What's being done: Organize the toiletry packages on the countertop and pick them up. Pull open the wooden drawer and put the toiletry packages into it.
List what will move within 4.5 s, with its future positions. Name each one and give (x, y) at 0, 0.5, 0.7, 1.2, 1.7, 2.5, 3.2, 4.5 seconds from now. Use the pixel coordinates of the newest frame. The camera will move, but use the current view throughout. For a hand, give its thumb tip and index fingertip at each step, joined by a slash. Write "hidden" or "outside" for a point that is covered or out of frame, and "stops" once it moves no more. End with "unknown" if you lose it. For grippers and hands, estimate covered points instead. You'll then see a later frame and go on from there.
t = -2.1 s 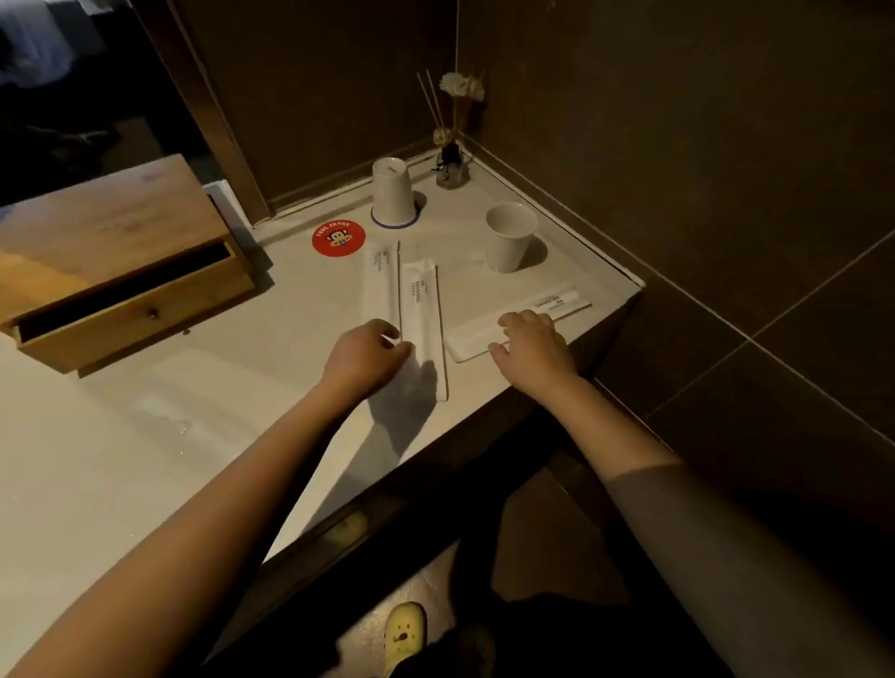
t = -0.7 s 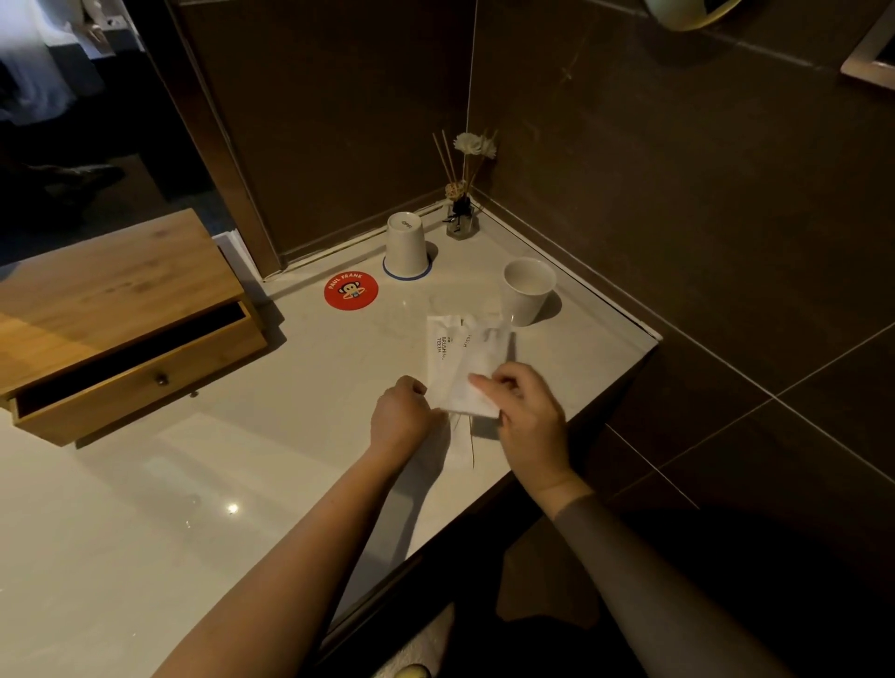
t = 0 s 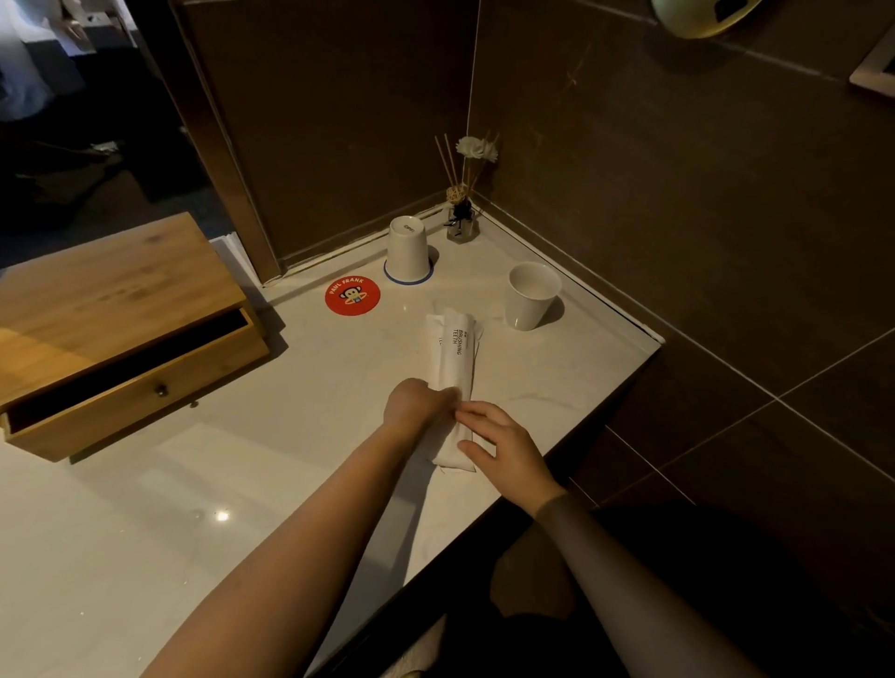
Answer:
white toothbrush packet: (456, 384) (453, 384) (456, 382) (438, 372) (350, 362) (310, 385) (308, 385) (73, 522)
white toothbrush packet: hidden hidden hidden (480, 360) (399, 341) (340, 363) (337, 362) (93, 508)
white cup: (531, 295) (531, 295) (532, 293) (513, 285) (406, 279) (347, 274) (348, 276) (342, 280)
left hand: (458, 390)/(442, 399) (451, 389)/(438, 398) (449, 387)/(440, 396) (434, 376)/(429, 384) (349, 368)/(347, 377) (307, 389)/(305, 400) (309, 389)/(305, 400) (82, 524)/(94, 530)
right hand: (462, 443)/(455, 413) (505, 361)/(525, 334) (512, 326)/(544, 299) (493, 309)/(524, 279) (398, 294)/(416, 259) (335, 289)/(347, 241) (340, 297)/(354, 260) (191, 360)/(187, 355)

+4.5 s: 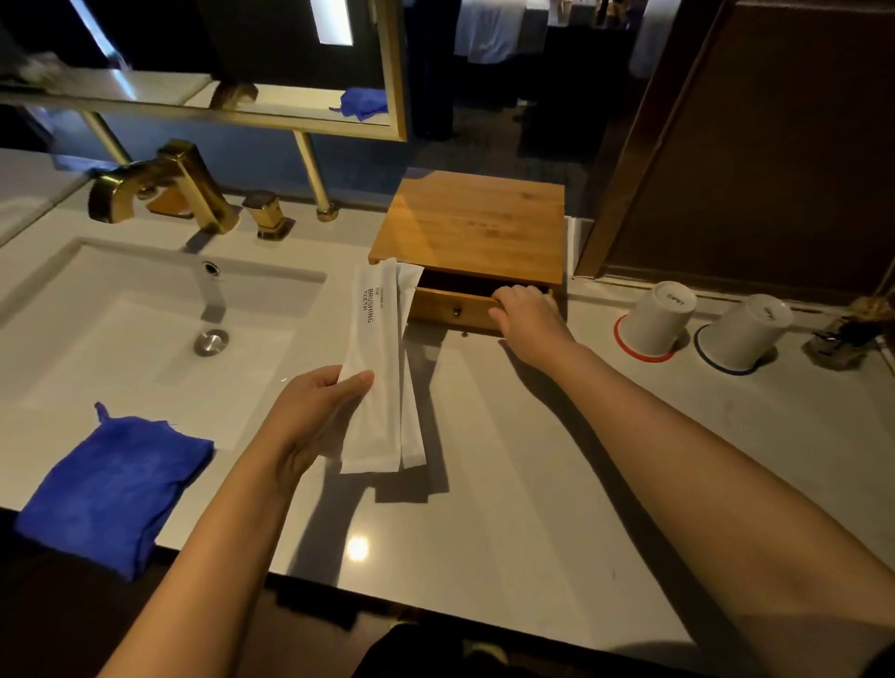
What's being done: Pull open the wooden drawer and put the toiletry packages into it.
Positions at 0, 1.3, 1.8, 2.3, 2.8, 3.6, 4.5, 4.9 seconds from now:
white toothbrush packet: (373, 366) (316, 351) (341, 348) (390, 334) (421, 291) (458, 323) stops
white toothbrush packet: (406, 384) (353, 367) (377, 366) (389, 354) (401, 343) (326, 326) (342, 333) (342, 333)
white toothbrush packet: hidden hidden hidden hidden (368, 319) (295, 302) (312, 308) (310, 309)
wooden drawer: (459, 305) (444, 365) (448, 387) (435, 377) stops
left hand: (375, 371)/(375, 379) (321, 351)/(321, 360) (342, 348)/(342, 356) (390, 336)/(386, 340) (372, 326)/(377, 327) (297, 315)/(302, 313) (314, 316)/(313, 317) (313, 318)/(313, 318)
right hand: (492, 305)/(490, 298) (479, 390)/(486, 392) (477, 415)/(482, 417) (389, 355)/(411, 341) (443, 313)/(448, 297) (482, 300)/(477, 301) (491, 311)/(476, 306) (486, 311)/(477, 306)

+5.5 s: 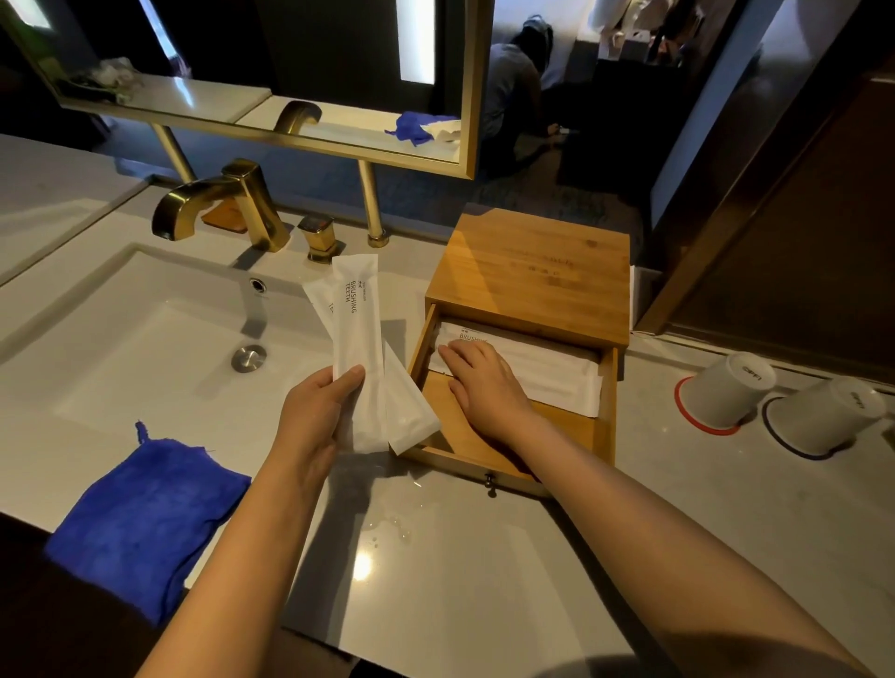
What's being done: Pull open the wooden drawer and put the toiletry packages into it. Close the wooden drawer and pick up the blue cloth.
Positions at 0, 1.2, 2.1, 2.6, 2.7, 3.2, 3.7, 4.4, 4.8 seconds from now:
white toothbrush packet: (515, 376) (489, 358) stops
white toothbrush packet: (390, 380) (474, 342) (504, 400) (505, 400) (507, 402) (500, 397) (492, 391) stops
white toothbrush packet: (359, 354) (399, 344) (379, 356) (396, 358) (403, 357) (435, 329) (505, 349) (498, 440) (491, 441)
left hand: (362, 364)/(362, 364) (401, 360)/(406, 360) (376, 365)/(381, 372) (394, 369)/(398, 370) (402, 371)/(406, 367) (447, 365)/(445, 357) (434, 294)/(434, 284) (478, 286)/(478, 256) (481, 287)/(479, 255)
right hand: (451, 374)/(443, 339) (483, 355)/(478, 343) (532, 388)/(516, 382) (529, 397)/(524, 387) (533, 399)/(523, 390) (446, 362)/(443, 365) (525, 364)/(525, 366) (525, 440)/(520, 433) (527, 436)/(527, 420)

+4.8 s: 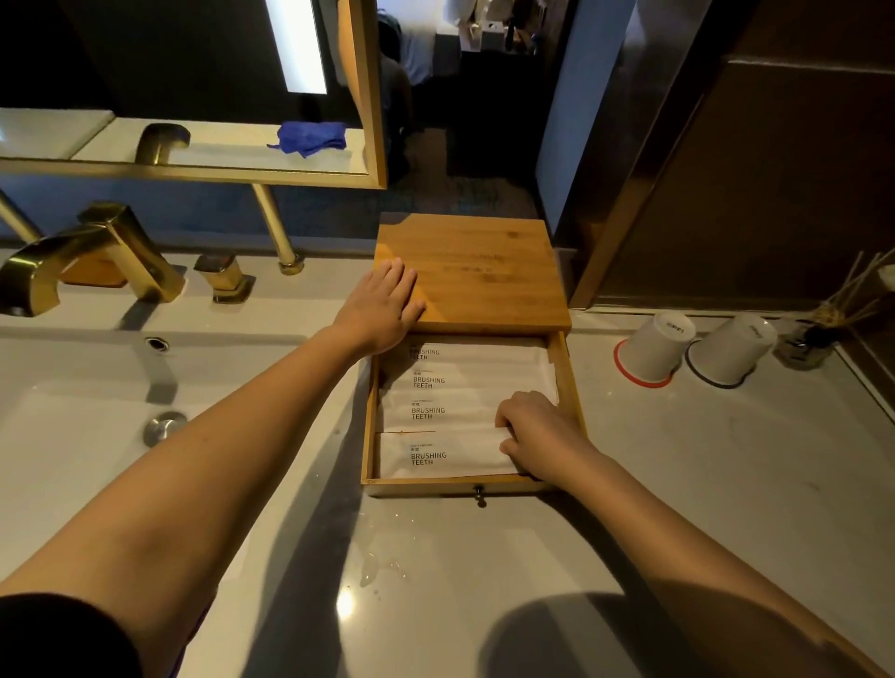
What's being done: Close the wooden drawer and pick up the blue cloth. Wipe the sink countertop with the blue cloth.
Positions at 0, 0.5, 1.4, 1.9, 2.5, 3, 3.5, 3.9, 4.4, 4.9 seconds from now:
white toothbrush packet: (468, 452) (468, 452) (464, 423) (464, 423) hidden hidden hidden hidden hidden hidden
wooden drawer: (477, 447) (477, 447) (471, 430) (472, 416) (467, 344) stops
left hand: (420, 299)/(409, 265) (421, 299)/(408, 265) (420, 300)/(409, 266) (422, 301)/(411, 267) (420, 301)/(411, 266) (421, 306)/(410, 278) (233, 486)/(213, 430) (180, 648)/(133, 591) (178, 647)/(159, 622) (443, 536)/(434, 510)
right hand: (501, 436)/(495, 420) (505, 416)/(498, 407) (459, 468)/(447, 480) (468, 447)/(453, 471) (466, 339)/(465, 359) (471, 362)/(473, 357) (448, 430)/(468, 422) (458, 562)/(484, 509) (468, 567)/(488, 503) (440, 582)/(431, 495)

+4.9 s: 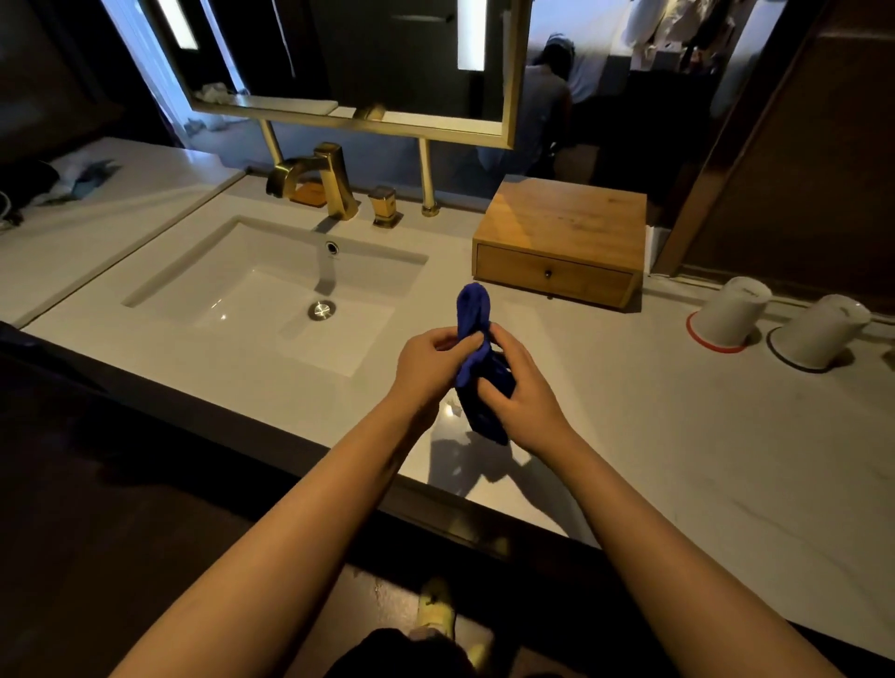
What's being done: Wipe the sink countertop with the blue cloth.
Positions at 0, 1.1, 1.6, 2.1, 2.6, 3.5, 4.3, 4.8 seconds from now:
blue cloth: (480, 366) (510, 377) (457, 325) (400, 316) (409, 357) (426, 398) (355, 361) (365, 322)
left hand: (483, 336)/(483, 331) (325, 370)/(316, 343) (321, 370)/(314, 339) (323, 371)/(316, 340) (324, 372)/(316, 340) (324, 371)/(316, 341) (265, 365)/(261, 333) (266, 367)/(263, 334)
right hand: (475, 373)/(483, 318) (500, 367)/(530, 339) (446, 318)/(478, 296) (390, 310)/(397, 289) (402, 368)/(385, 347) (420, 389)/(452, 367) (353, 358)/(372, 327) (364, 299)/(388, 276)

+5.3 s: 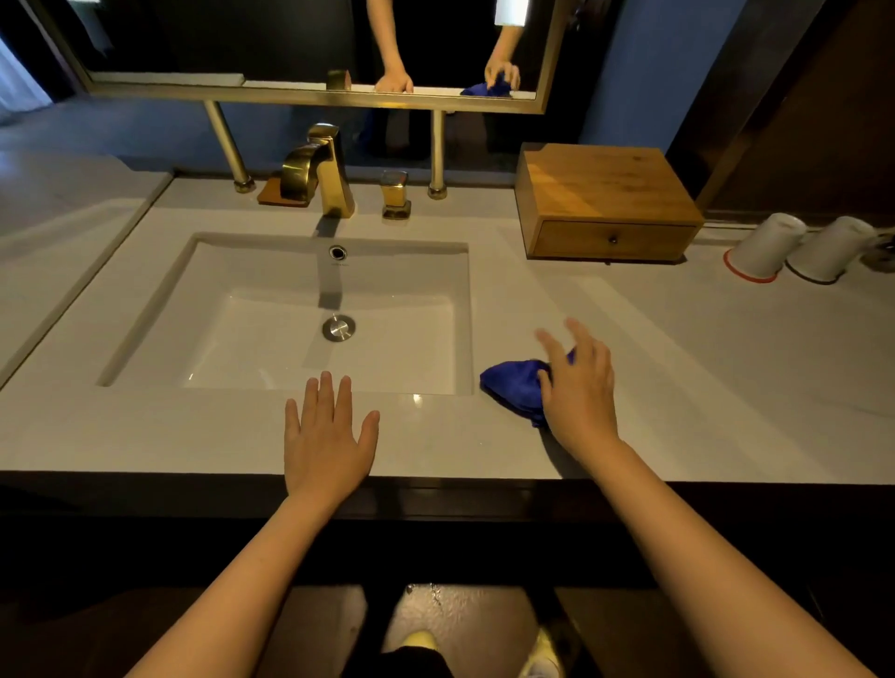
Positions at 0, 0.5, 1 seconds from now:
blue cloth: (529, 387) (476, 410) (384, 411)
left hand: (371, 411)/(339, 374) (371, 412)/(339, 374) (349, 405)/(333, 371)
right hand: (541, 377)/(546, 326) (455, 417)/(477, 388) (367, 423)/(383, 382)

